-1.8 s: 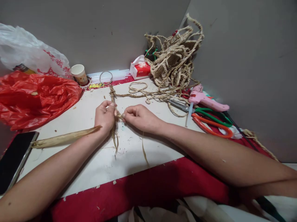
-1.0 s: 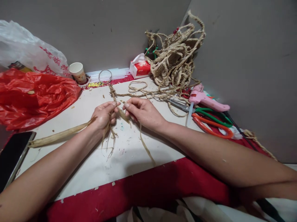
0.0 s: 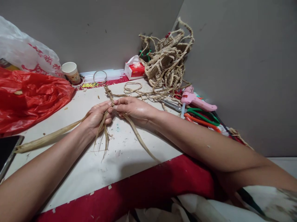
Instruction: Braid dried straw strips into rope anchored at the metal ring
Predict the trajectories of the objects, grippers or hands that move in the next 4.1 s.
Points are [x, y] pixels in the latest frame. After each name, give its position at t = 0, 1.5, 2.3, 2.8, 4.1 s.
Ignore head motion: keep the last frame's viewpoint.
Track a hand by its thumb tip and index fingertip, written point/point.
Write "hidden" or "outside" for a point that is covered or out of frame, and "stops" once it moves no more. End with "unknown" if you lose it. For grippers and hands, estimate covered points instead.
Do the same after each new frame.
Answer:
left hand: [115, 103]/[117, 103] [117, 109]/[117, 110] [116, 120]/[114, 118] [119, 112]/[117, 117] [115, 108]/[116, 114]
right hand: [112, 109]/[114, 109] [115, 110]/[119, 113] [116, 112]/[125, 111] [117, 109]/[122, 110] [117, 112]/[121, 113]

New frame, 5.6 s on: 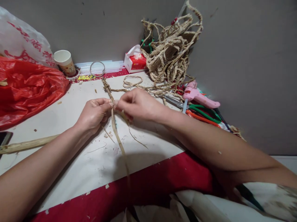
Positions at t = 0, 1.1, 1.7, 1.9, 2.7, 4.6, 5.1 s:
braided straw rope on metal ring: [111, 97] [114, 99] [113, 100] [112, 96] [112, 99] hidden [103, 99]
wide dried straw strip: [37, 142] [37, 142] [37, 142] [37, 142] [37, 142] outside [145, 138]
left hand: [117, 105]/[114, 106] [115, 109]/[114, 112] [124, 127]/[121, 126] [116, 108]/[116, 111] [118, 109]/[115, 115] unknown
right hand: [116, 103]/[123, 113] [117, 107]/[120, 112] [116, 111]/[119, 113] [117, 108]/[121, 110] [119, 112]/[123, 116] [32, 146]/[34, 145] [125, 114]/[121, 104]

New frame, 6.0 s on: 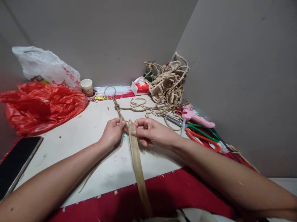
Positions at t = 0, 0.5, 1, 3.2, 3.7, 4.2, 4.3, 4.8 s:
wide dried straw strip: [137, 163] [130, 165] [133, 165] [146, 167] [101, 158] [53, 149] stops
long tapered straw strip: hidden hidden hidden hidden [171, 190] [138, 157] [149, 147] [159, 170]
right hand: [130, 133]/[135, 132] [125, 140]/[128, 142] [126, 141]/[132, 145] unknown

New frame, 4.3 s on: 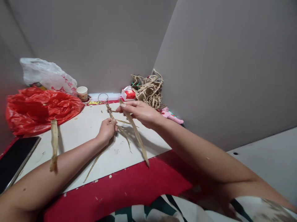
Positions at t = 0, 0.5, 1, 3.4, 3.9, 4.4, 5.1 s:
long tapered straw strip: [137, 134] [145, 154] [127, 162] [138, 141] [138, 148] [144, 144] [153, 137]
thin dried straw strip: hidden hidden hidden hidden [144, 166] [73, 136] [73, 136]
right hand: [121, 107]/[120, 112] [123, 131]/[128, 131] [119, 132]/[122, 132] unknown

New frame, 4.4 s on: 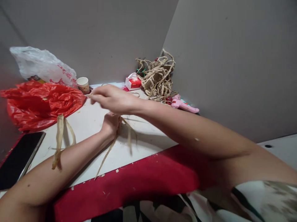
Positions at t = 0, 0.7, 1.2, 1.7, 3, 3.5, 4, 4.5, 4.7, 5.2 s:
long tapered straw strip: [152, 136] [161, 128] [160, 127] [152, 124] [139, 141] [146, 132] [148, 130] [151, 127] [155, 129] [162, 138]
left hand: [122, 114]/[118, 117] [125, 112]/[123, 116] [124, 112]/[122, 117] [125, 113]/[124, 117] [129, 119]/[130, 118] [123, 112]/[123, 115] [125, 113]/[122, 118] [125, 113]/[123, 118] [125, 114]/[123, 120] [124, 115]/[121, 119]
right hand: [88, 98]/[97, 106] [128, 112]/[129, 114] [127, 112]/[128, 113] [125, 113]/[126, 118] [122, 115]/[128, 117] [123, 113]/[126, 115] [124, 115]/[127, 120] [125, 114]/[129, 117] [125, 113]/[131, 116] [125, 116]/[127, 122]

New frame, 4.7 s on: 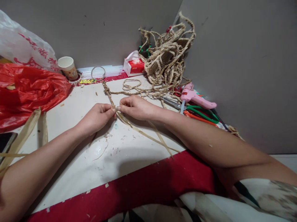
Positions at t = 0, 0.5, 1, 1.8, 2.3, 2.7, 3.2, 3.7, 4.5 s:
long tapered straw strip: [157, 132] [166, 147] hidden hidden hidden hidden hidden hidden hidden
left hand: [118, 111]/[116, 119] [117, 111]/[112, 118] [118, 112]/[112, 118] [120, 108]/[117, 116] [118, 117]/[118, 123] [121, 119]/[123, 123] [112, 110]/[115, 109] [119, 115]/[114, 120] [118, 115]/[115, 121]
right hand: [118, 109]/[127, 113] [118, 113]/[121, 121] [116, 128]/[120, 133] [113, 108]/[125, 114] [117, 113]/[121, 117] [115, 117]/[123, 119] [116, 115]/[117, 117] [118, 117]/[120, 122] [116, 120]/[117, 127]

